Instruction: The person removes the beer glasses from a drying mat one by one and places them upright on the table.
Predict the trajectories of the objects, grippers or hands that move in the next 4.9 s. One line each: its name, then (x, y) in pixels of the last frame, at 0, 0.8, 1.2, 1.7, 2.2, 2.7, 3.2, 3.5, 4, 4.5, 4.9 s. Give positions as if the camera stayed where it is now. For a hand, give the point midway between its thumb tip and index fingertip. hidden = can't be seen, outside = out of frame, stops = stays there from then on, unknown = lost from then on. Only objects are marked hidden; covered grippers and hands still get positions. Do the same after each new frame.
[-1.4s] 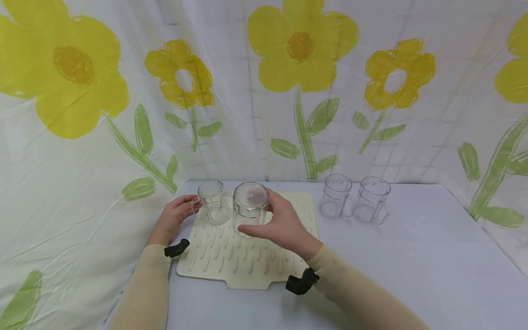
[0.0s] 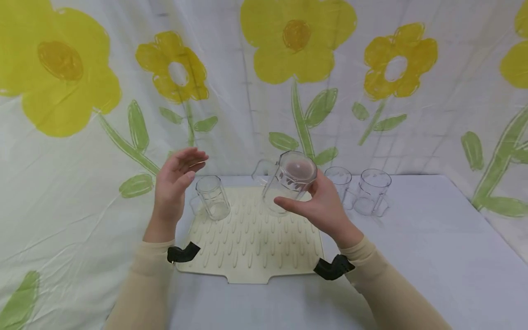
clear glass beer mug: (289, 182) (285, 187) (282, 191) (282, 191) (280, 191) (273, 190) (267, 197) (262, 203) (251, 211) (250, 216) (253, 220)
left hand: (193, 162) (259, 194) (271, 204) (274, 209) (269, 208) (253, 198) (241, 192) (242, 194) (245, 196) (247, 204) (252, 209)
right hand: (279, 182) (275, 188) (272, 194) (273, 193) (279, 189) (287, 189) (281, 206) (272, 217) (260, 229) (264, 221) (272, 211)

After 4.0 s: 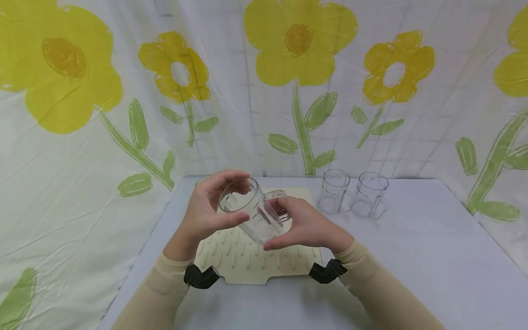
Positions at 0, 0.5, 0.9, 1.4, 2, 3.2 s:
clear glass beer mug: (252, 211) (251, 215) (254, 220) (256, 221) (252, 220) (275, 211)
left hand: (246, 195) (248, 204) (253, 209) (256, 213) (253, 211) (195, 174)
right hand: (260, 228) (264, 221) (273, 210) (274, 222) (272, 223) (297, 219)

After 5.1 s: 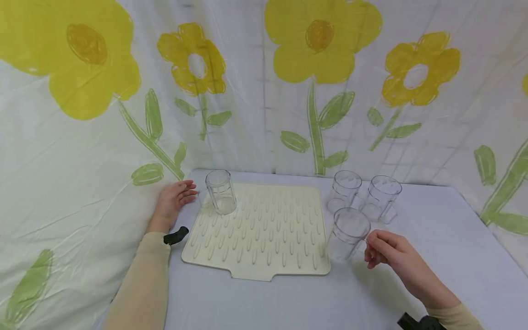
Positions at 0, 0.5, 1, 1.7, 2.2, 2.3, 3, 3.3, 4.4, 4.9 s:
right hand: (364, 245) (367, 242) (365, 242) (371, 226) (343, 190) (328, 183) (245, 169) (232, 173) (217, 182) (216, 182)

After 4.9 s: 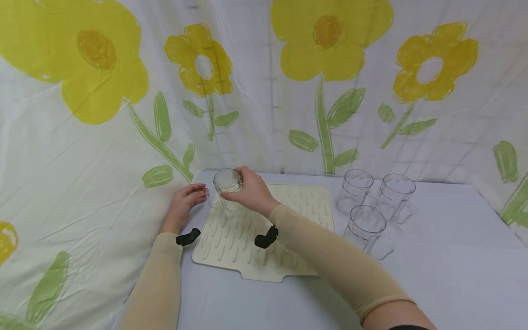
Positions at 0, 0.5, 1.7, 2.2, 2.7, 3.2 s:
clear glass beer mug: (230, 191) (233, 187) (288, 185) (308, 184) (310, 188) (311, 190)
left hand: (200, 188) (201, 188) (201, 188) (200, 183) (206, 163) (225, 160)
right hand: (224, 182) (227, 179) (284, 177) (304, 174) (309, 179) (311, 182)

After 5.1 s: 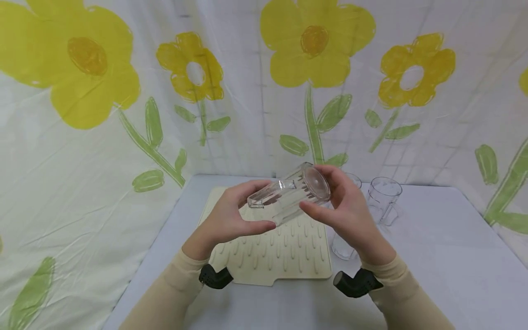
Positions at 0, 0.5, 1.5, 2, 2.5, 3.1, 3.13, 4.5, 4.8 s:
clear glass beer mug: (291, 194) (281, 195) (260, 213) (258, 215) (257, 216) (259, 216) (259, 216) (280, 202) (310, 192)
left hand: (272, 205) (255, 195) (251, 196) (254, 199) (259, 202) (262, 205) (262, 205) (244, 193) (235, 183)
right hand: (302, 187) (298, 191) (264, 225) (259, 230) (270, 221) (276, 229) (276, 229) (305, 214) (335, 206)

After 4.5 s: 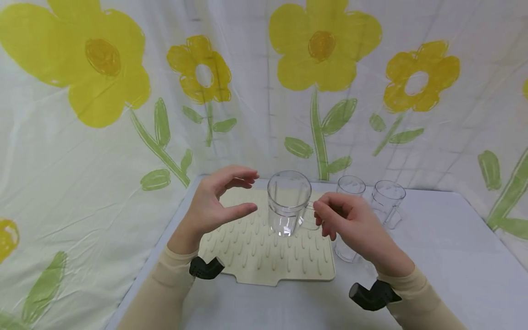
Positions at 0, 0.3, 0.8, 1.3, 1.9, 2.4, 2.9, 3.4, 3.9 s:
clear glass beer mug: (288, 203) (317, 193) (357, 193) (386, 197) (407, 203) (416, 216) (402, 227) (396, 231) (396, 232)
left hand: (252, 193) (243, 183) (220, 170) (206, 171) (201, 182) (202, 188) stops
right hand: (312, 215) (341, 206) (382, 209) (409, 213) (429, 218) (436, 231) (419, 242) (410, 248) (412, 247)

